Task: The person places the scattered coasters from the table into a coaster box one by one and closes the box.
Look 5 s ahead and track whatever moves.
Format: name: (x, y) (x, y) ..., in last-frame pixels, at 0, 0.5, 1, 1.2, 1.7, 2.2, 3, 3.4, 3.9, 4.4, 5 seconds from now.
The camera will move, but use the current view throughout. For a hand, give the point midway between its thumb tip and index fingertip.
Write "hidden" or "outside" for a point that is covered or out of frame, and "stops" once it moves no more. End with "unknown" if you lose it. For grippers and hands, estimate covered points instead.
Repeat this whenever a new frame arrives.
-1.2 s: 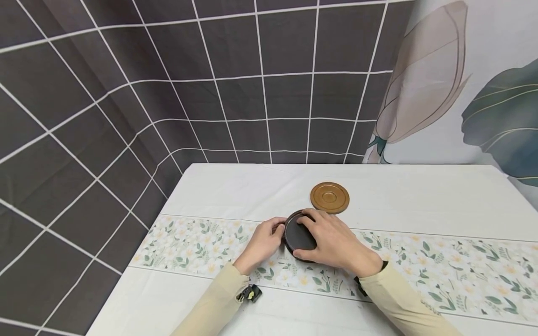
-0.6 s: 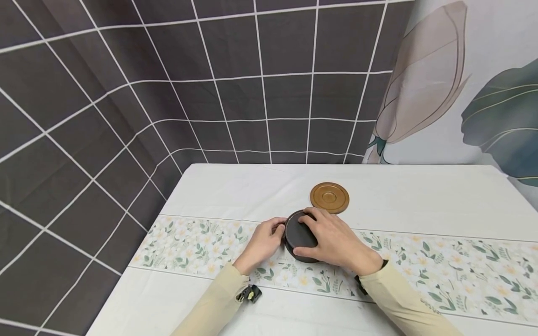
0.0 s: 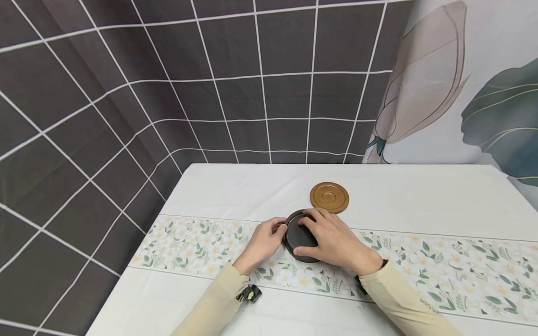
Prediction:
right hand: (300, 237) (303, 233) (313, 216) (316, 215) (322, 202) (323, 198) (325, 201) (327, 201) (331, 202) (335, 200) (336, 196)

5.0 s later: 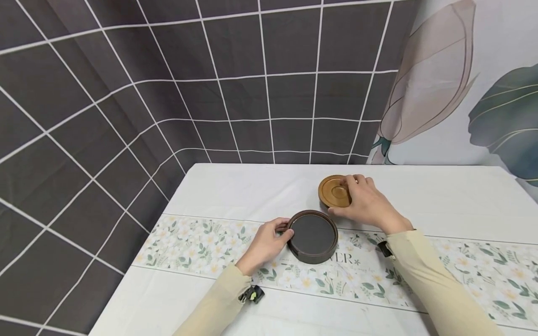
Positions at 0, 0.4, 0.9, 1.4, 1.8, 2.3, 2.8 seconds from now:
round wooden lid: (338, 192) (335, 196) (329, 202) (320, 215) (317, 218) (315, 224) (313, 229)
right hand: (340, 197) (337, 201) (331, 207) (322, 219) (320, 223) (317, 229) (314, 235)

